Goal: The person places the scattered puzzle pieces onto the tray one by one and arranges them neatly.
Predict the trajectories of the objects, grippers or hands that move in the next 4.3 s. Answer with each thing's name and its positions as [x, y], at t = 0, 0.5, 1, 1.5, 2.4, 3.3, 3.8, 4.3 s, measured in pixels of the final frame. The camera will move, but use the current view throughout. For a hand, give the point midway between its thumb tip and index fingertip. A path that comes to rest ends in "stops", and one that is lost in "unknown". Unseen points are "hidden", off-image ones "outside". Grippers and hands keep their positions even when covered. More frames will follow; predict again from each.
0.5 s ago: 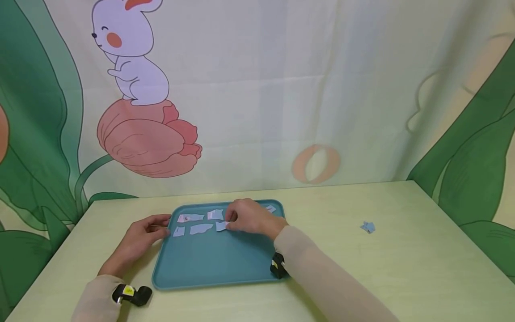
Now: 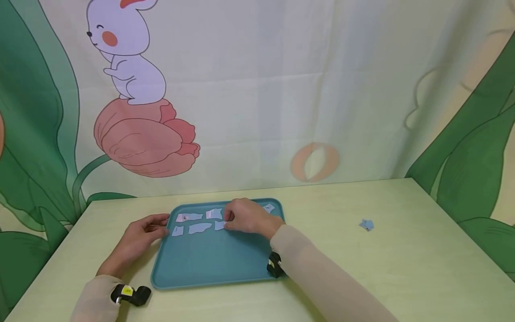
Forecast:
right hand: [228, 220] [228, 220] [228, 221] [238, 213] [285, 197] [334, 195] [350, 199] [358, 210]

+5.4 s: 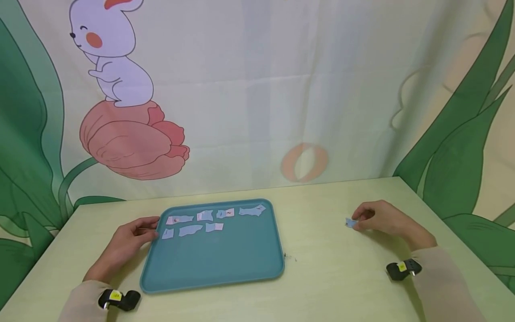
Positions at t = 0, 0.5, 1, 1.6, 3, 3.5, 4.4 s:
small jagged blue puzzle piece: [352, 223] [350, 222] [347, 218] [330, 214] [250, 216] [239, 222] [235, 225]
right hand: [346, 218] [345, 219] [342, 215] [326, 211] [252, 212] [241, 217] [237, 220]

